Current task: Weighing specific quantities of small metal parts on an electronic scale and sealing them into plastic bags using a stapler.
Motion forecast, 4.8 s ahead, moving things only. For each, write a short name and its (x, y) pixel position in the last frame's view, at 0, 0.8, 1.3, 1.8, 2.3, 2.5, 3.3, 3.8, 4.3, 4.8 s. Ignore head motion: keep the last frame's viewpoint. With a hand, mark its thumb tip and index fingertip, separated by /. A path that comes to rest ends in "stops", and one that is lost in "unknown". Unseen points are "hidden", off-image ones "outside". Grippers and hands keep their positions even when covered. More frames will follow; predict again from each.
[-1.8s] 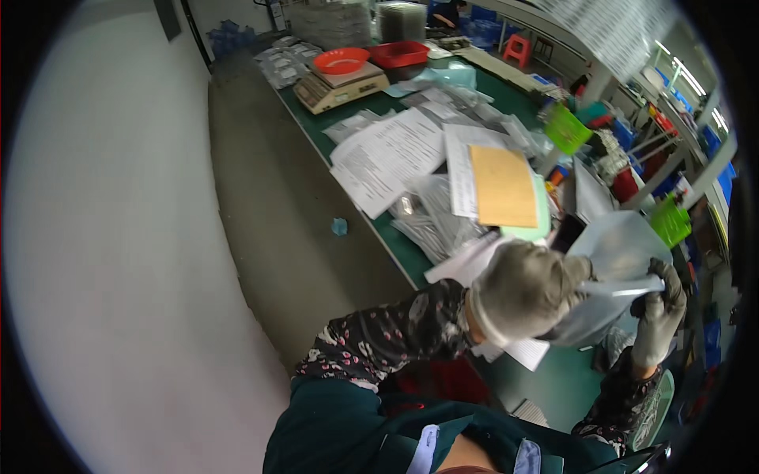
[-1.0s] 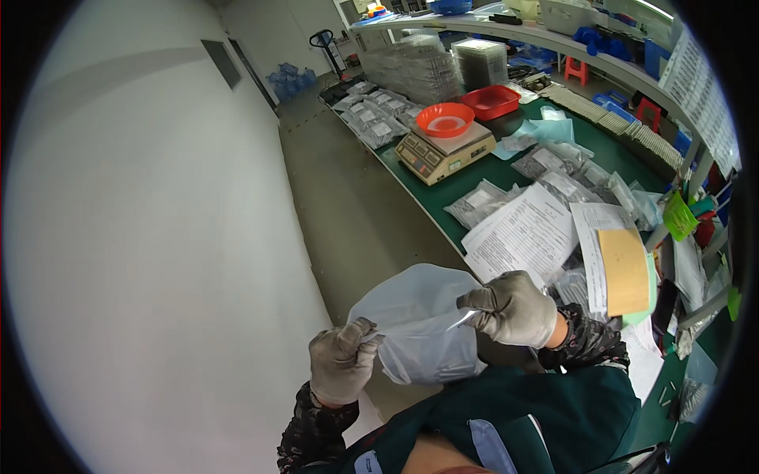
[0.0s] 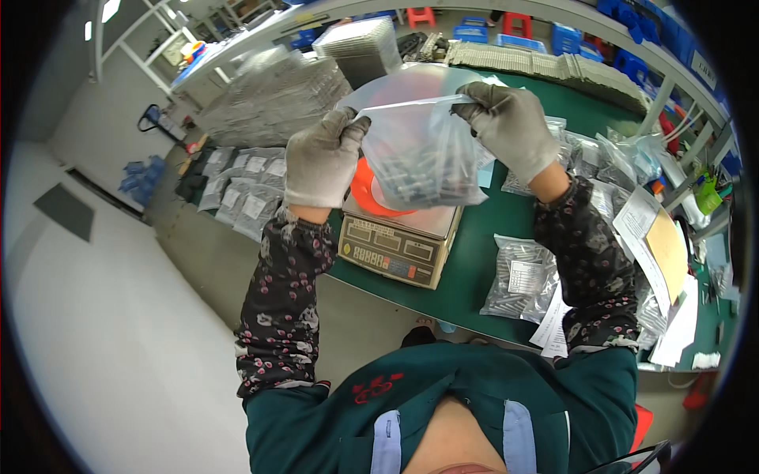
clear plastic bag of metal pins: (417, 148) (397, 147) (384, 157) stops
left hand: (359, 119)/(352, 111) (366, 118)/(362, 116) (339, 154)/(332, 142) (290, 181)/(286, 159) (315, 265)/(310, 246) (318, 276)/(316, 259) (330, 250)/(329, 232) (328, 250)/(329, 235) (328, 247)/(332, 234) (333, 247)/(338, 235)
right hand: (456, 109)/(460, 98) (434, 126)/(437, 120) (420, 154)/(422, 143) (464, 298)/(465, 289) (467, 345)/(470, 344) (462, 349)/(466, 350) (387, 164)/(393, 164) (383, 165)/(390, 161) (389, 153)/(397, 146) (390, 139)/(396, 142)

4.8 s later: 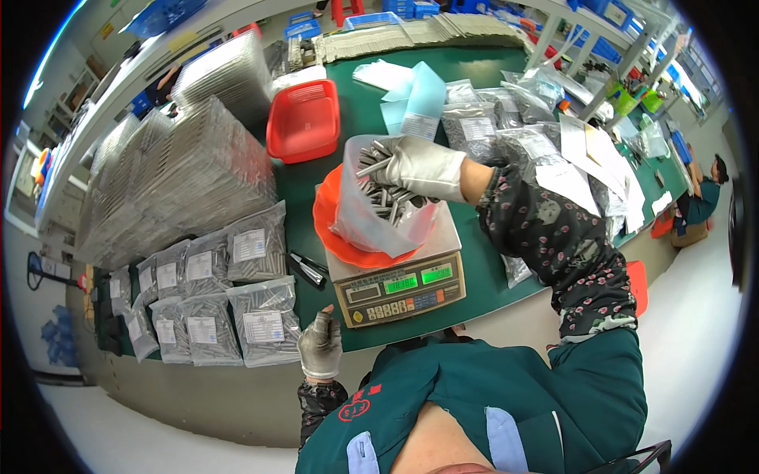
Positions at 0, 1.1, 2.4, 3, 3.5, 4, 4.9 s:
clear plastic bag of metal pins: hidden (645, 140) (645, 140) (645, 140) (645, 140) (640, 138) (670, 195)
handful of metal pins: (375, 160) (641, 295) (663, 137) (640, 135) hidden hidden hidden
left hand: (333, 323)/(331, 310) (563, 294)/(571, 285) (583, 218)/(582, 209) (606, 215)/(603, 208) (597, 222)/(585, 220) (606, 231)/(606, 216) (641, 228)/(628, 207)
right hand: (373, 176)/(371, 177) (639, 294)/(633, 291) (660, 137)/(661, 143) (642, 139)/(640, 139) (650, 143)/(653, 141) (645, 135)/(643, 135) (679, 158)/(670, 147)

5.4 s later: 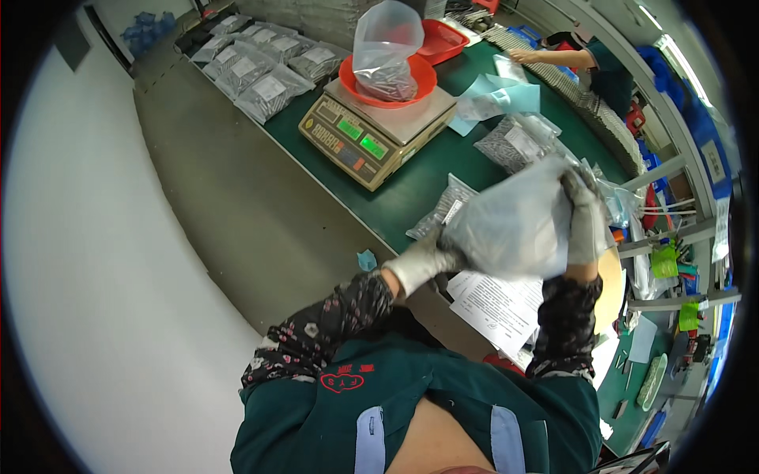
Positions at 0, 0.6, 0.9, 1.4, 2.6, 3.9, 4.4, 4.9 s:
clear plastic bag of metal pins: (510, 228) (476, 154) (472, 143) (496, 149) stops
left hand: (473, 262)/(462, 231) (446, 176)/(442, 175) (388, 199)/(396, 197) (314, 144)/(326, 140) (303, 146)/(312, 145) (305, 168)/(311, 166) (296, 160)/(303, 159) (298, 163)/(305, 160)
right hand: (570, 179)/(561, 162) (503, 132)/(502, 130) (507, 130)/(517, 129) (413, 39)/(415, 37) (496, 61)/(501, 60) (425, 40)/(416, 30) (378, 80)/(380, 82) (372, 75)/(373, 79)

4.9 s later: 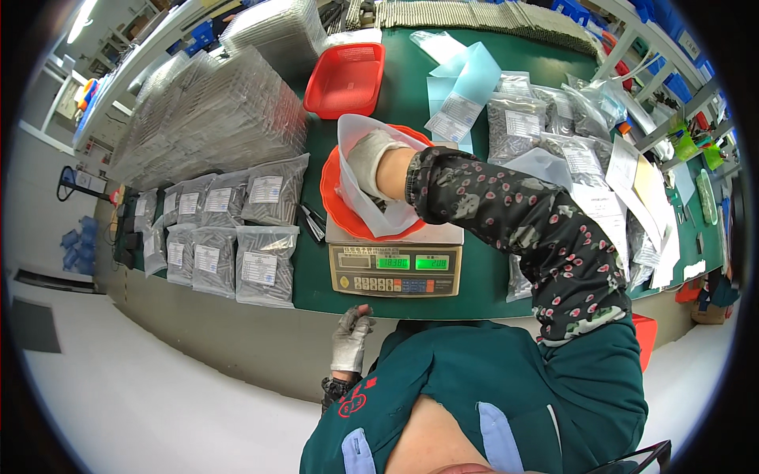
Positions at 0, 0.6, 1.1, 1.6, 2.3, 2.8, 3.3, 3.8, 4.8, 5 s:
pair of grey work gloves: hidden hidden hidden hidden hidden hidden hidden hidden (573, 129) (551, 144)
left hand: (365, 319)/(364, 308) (370, 319)/(368, 308) (368, 320)/(367, 308) (465, 291)/(461, 263) (503, 334)/(499, 346) (519, 313)/(531, 312) (505, 338)/(518, 323) (529, 336)/(541, 314) (378, 327)/(380, 286) (345, 335)/(343, 300)
right hand: (350, 181)/(352, 182) (355, 179)/(356, 176) (559, 134)/(549, 117) (516, 269)/(505, 243) (602, 410)/(573, 392) (600, 385)/(592, 361) (618, 380)/(619, 348) (544, 326)/(552, 308) (588, 148)/(591, 132) (575, 147)/(578, 130)

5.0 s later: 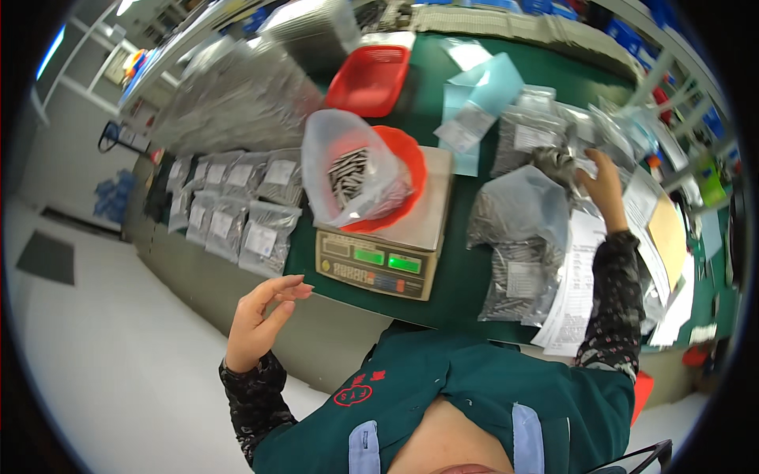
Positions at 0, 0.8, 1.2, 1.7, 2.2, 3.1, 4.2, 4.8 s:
clear plastic bag of metal pins: (352, 173) (359, 174) (342, 166) (217, 171) (221, 226) (212, 217) (198, 221) (212, 218)
pair of grey work gloves: (557, 164) (519, 158) (519, 158) (519, 158) (519, 158) (519, 158) hidden hidden
left hand: (290, 306)/(296, 276) (308, 190)/(311, 186) (300, 179)/(285, 177) (183, 174)/(172, 173) (203, 243)/(200, 236) (196, 215)/(192, 215) (178, 220)/(172, 212) (193, 213)/(201, 217)
right hand: (582, 169)/(587, 151) (417, 190)/(392, 171) (419, 157)/(418, 156) (264, 112)/(260, 104) (250, 229)/(248, 227) (241, 210)/(239, 209) (220, 213)/(224, 212) (231, 201)/(231, 205)

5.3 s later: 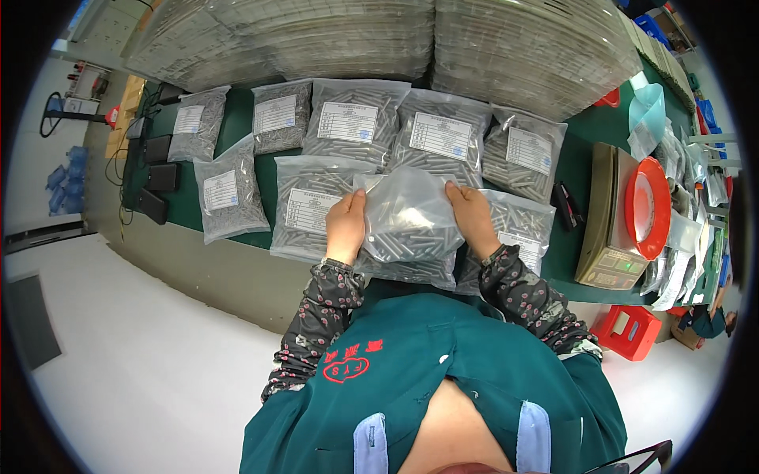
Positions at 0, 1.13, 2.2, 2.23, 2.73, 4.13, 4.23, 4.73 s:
clear plastic bag of metal pins: (409, 218) (411, 217) (413, 229) (414, 230) (412, 230) (414, 230) (416, 230) (423, 230)
left hand: (359, 192)/(362, 210) (350, 180)/(349, 189) (348, 217)/(344, 201) (346, 218)/(344, 204) (345, 205)/(340, 196) (367, 214)/(365, 203) (388, 216)/(386, 200) (426, 210)/(416, 196)
right hand: (448, 184)/(448, 205) (479, 185)/(479, 177) (489, 211)/(489, 194) (490, 212)/(489, 196) (491, 202)/(496, 190) (476, 207)/(472, 201) (475, 207)/(471, 198) (552, 198)/(572, 179)

